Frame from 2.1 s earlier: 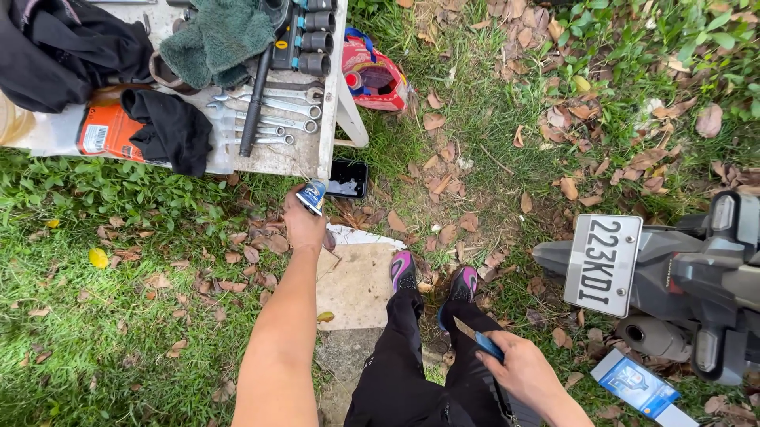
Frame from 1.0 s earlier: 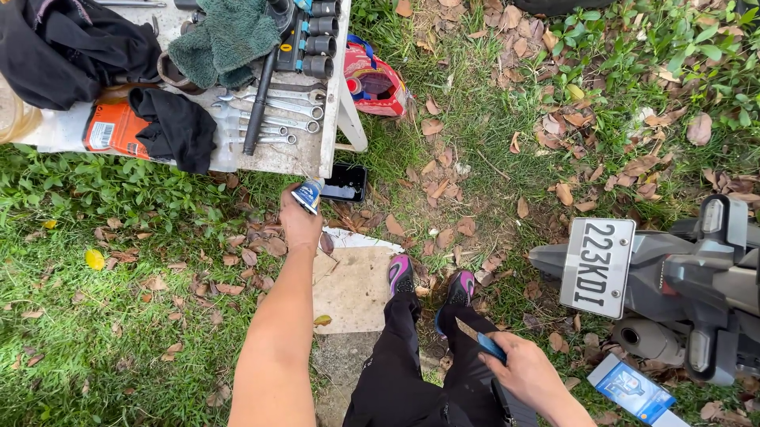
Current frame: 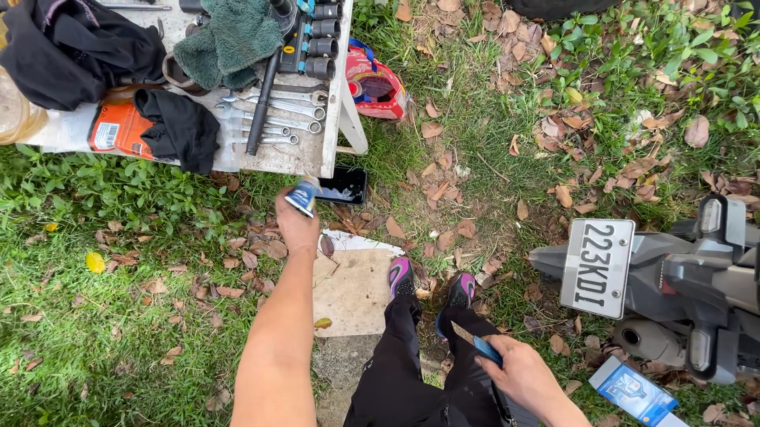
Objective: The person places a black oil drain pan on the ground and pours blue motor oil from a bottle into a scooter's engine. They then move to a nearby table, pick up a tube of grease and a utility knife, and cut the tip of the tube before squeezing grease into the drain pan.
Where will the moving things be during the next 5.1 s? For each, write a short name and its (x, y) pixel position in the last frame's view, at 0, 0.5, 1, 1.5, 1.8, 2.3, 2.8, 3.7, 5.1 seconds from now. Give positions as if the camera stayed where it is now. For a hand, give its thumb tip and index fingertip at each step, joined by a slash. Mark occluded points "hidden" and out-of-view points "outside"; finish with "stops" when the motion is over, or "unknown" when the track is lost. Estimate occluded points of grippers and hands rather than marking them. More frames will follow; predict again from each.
blue and white grease tube: (303, 196) (298, 193) (297, 205) (401, 226) (458, 235) (455, 219) (453, 212) (456, 226) (459, 232)
blue utility knife: (482, 346) (481, 350) (481, 349) (497, 255) (507, 226) (533, 241) (499, 272) (464, 264) (460, 262)
left hand: (310, 212)/(288, 189) (310, 203)/(284, 187) (311, 212)/(288, 199) (399, 241)/(406, 222) (455, 269)/(456, 243) (450, 237)/(438, 236) (442, 227)/(439, 218) (437, 237)/(427, 241) (437, 246)/(432, 253)
right hand: (477, 358)/(482, 340) (475, 363)/(480, 348) (478, 360)/(481, 345) (471, 272)/(478, 238) (473, 247)/(483, 227) (506, 261)/(512, 242) (504, 294)/(500, 263) (475, 291)/(473, 265) (469, 290)/(470, 265)

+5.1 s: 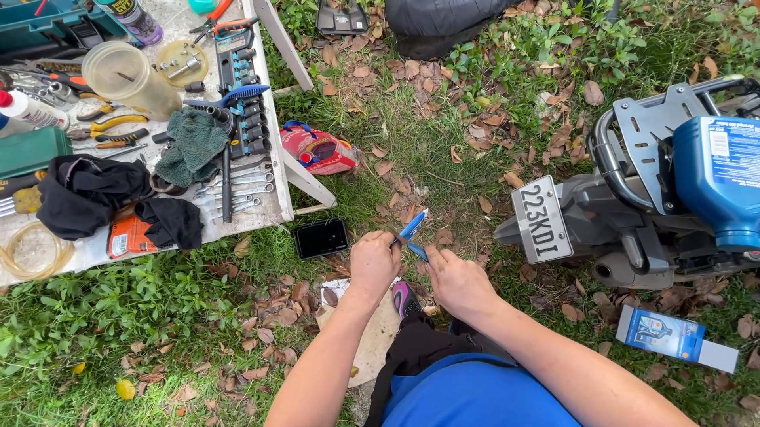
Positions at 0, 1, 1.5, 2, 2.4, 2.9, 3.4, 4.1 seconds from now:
blue and white grease tube: (408, 228) (411, 236) (415, 235) (396, 228) (377, 224) (379, 225) (373, 232) (359, 258)
blue utility knife: (416, 249) (420, 255) (428, 254) (414, 242) (398, 238) (394, 242) (390, 247) (399, 213)
left hand: (396, 244)/(394, 251) (398, 252)/(399, 253) (403, 253)/(403, 251) (385, 244)/(383, 239) (367, 248)/(382, 235) (372, 245)/(381, 237) (369, 240)/(369, 232) (357, 266)/(352, 256)
right hand: (429, 267)/(426, 249) (434, 273)/(431, 255) (441, 270)/(438, 254) (430, 259)/(426, 242) (414, 255)/(410, 235) (411, 258)/(407, 239) (408, 260)/(403, 242) (395, 254)/(401, 232)

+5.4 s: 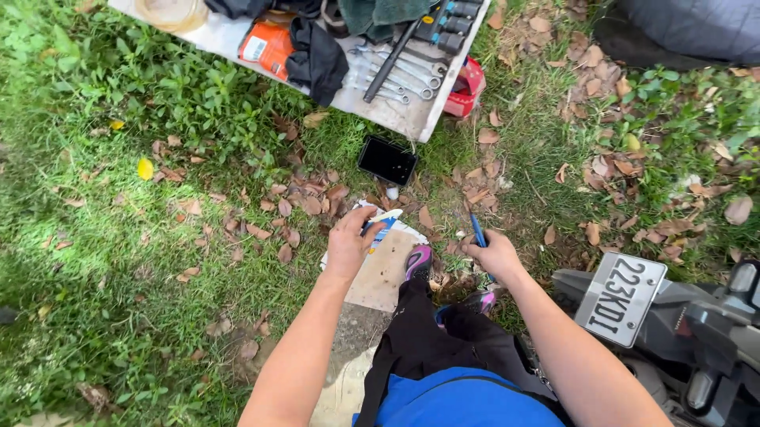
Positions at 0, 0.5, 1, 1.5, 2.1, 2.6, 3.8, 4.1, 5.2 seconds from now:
blue and white grease tube: (379, 227) (478, 221) (524, 239) (527, 219) (431, 183) (391, 163) (383, 155) stops
blue utility knife: (477, 230) (502, 221) (548, 228) (562, 227) (619, 303) (615, 317) (598, 332) (592, 331) (588, 331)
left hand: (386, 222)/(376, 209) (480, 228)/(470, 203) (508, 262)/(532, 206) (522, 242)/(526, 182) (431, 196)/(440, 166) (392, 176)/(390, 150) (387, 165)/(381, 142) stops
right hand: (462, 249)/(469, 245) (468, 240)/(485, 221) (518, 237)/(529, 222) (537, 233)/(540, 216) (594, 308)/(592, 296) (597, 325)/(589, 314) (579, 340)/(572, 329) (575, 340)/(568, 328) (570, 340)/(565, 328)

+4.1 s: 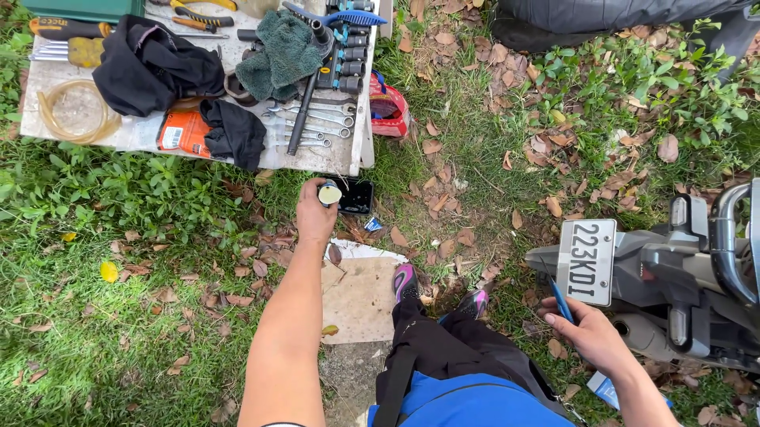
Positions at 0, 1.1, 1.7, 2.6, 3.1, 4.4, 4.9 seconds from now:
blue and white grease tube: (329, 193) (326, 189) (327, 188) (324, 194) (294, 192) (302, 196) (305, 206)
blue utility knife: (560, 302) (559, 304) (559, 304) (557, 304) (544, 305) (387, 134) outside
left hand: (333, 203)/(324, 182) (331, 199)/(322, 179) (333, 199)/(324, 179) (327, 201)/(313, 182) (314, 194)/(280, 186) (287, 193)/(290, 191) (291, 200)/(298, 199)
right hand: (547, 315)/(540, 306) (544, 317)/(538, 306) (544, 317)/(538, 306) (541, 316)/(534, 304) (533, 327)/(527, 314) (397, 147)/(384, 120) outside

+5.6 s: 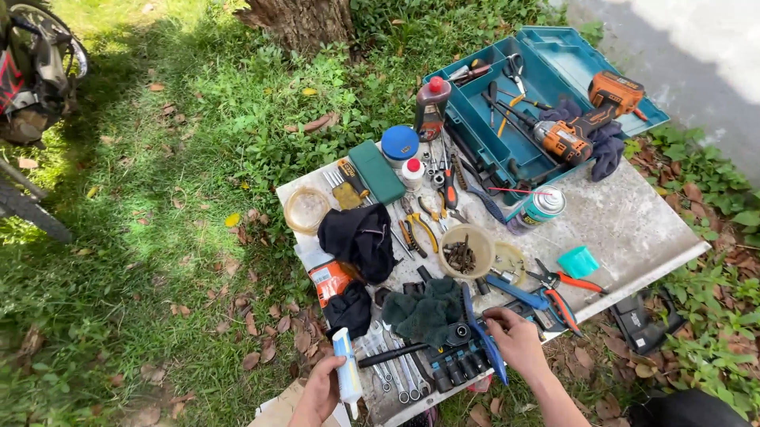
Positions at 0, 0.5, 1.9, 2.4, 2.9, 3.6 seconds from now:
blue and white grease tube: (346, 365) (347, 372) (320, 382) (324, 383) (328, 384) (339, 414)
dark green and black hand tool: (519, 173) (519, 173) (519, 173) (521, 185) (597, 132) outside
left hand: (344, 357)/(346, 356) (346, 366)/(350, 361) (320, 370)/(329, 359) unknown
right hand: (491, 320)/(484, 318) (505, 298)/(499, 291) (558, 254)/(559, 249) (514, 175)/(524, 178) (607, 143)/(607, 131) outside

